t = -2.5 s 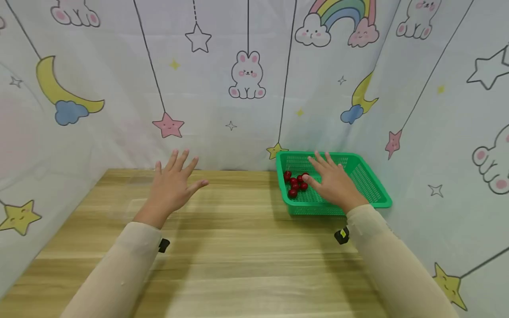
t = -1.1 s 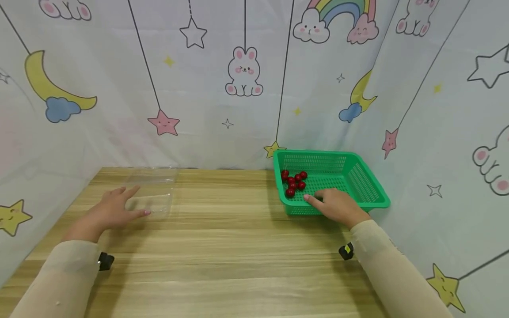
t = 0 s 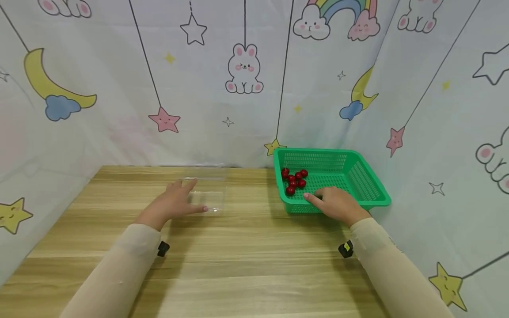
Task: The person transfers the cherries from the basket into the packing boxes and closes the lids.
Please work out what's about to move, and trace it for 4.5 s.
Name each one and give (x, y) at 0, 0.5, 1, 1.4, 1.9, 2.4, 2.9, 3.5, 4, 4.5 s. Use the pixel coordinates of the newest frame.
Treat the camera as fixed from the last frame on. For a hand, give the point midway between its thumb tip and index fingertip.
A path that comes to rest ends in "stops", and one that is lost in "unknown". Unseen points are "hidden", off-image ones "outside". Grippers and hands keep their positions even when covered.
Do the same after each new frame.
clear plastic clamshell box: (204, 191) (224, 192) (232, 193) stops
left hand: (200, 193) (220, 194) (226, 194) (218, 190) (218, 193) (222, 193) stops
right hand: (303, 196) (303, 196) (302, 197) (303, 196) (302, 196) (302, 197) (296, 171) (294, 176) (294, 184) (298, 180)

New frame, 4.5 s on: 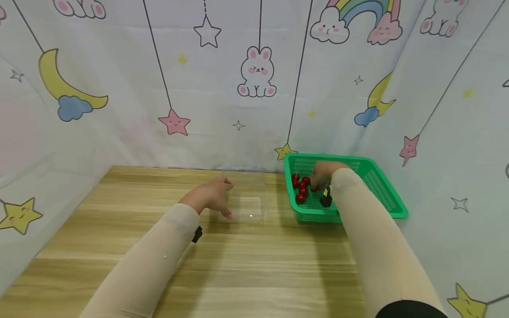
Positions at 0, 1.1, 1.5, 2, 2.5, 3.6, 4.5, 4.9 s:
red cherry: (314, 188) (255, 192) (237, 205) (233, 209) stops
right hand: (310, 186) (251, 194) (234, 206) (229, 211) (240, 195) (301, 171) (305, 180) (306, 182)

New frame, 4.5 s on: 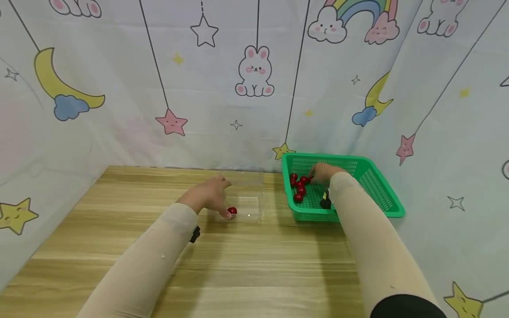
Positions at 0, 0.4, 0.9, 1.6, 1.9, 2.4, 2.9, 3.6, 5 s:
red cherry: (310, 179) (310, 181) (314, 176) (281, 167) (263, 180) (245, 198) (237, 212) stops
right hand: (303, 180) (304, 182) (305, 179) (275, 170) (256, 183) (241, 199) (233, 210) (256, 181) (295, 180)

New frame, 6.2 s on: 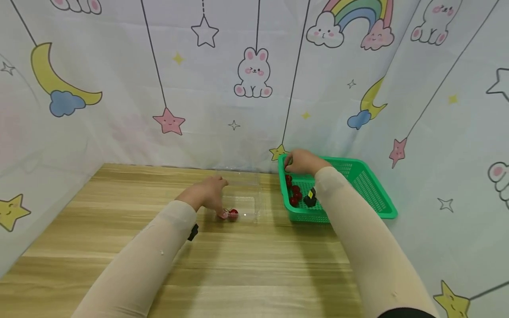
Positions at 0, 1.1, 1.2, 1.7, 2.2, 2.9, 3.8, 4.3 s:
red cherry: (289, 163) (240, 206) (241, 210) (244, 214) stops
right hand: (280, 169) (236, 207) (236, 209) (235, 206) (263, 185) (286, 193) (286, 202) (287, 204)

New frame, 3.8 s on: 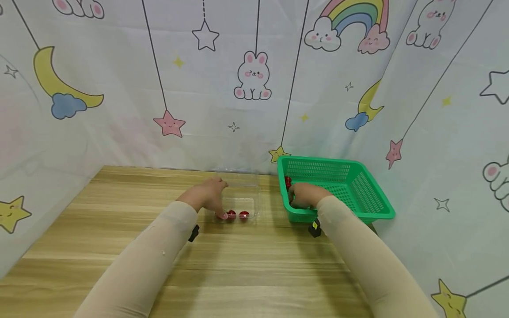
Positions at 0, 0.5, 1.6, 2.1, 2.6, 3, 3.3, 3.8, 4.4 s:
red cherry: (293, 201) (293, 200) (274, 181) (245, 202) (228, 205) stops
right hand: (285, 203) (287, 204) (266, 184) (239, 203) (223, 204) (219, 206) (223, 203) (248, 184) (279, 168)

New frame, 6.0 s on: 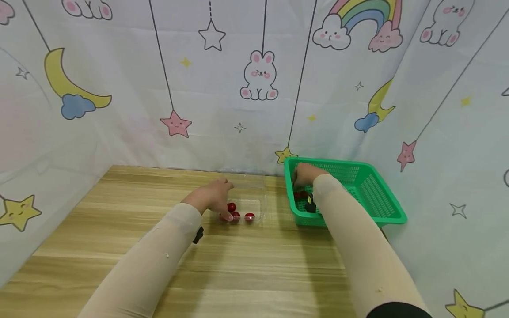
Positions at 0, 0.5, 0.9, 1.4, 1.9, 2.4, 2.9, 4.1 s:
red cherry: (297, 180) (295, 164) (269, 173) (243, 200) (235, 202) (241, 200) stops
right hand: (288, 185) (288, 171) (263, 175) (239, 202) (229, 206) (236, 193) (269, 171) (295, 189)

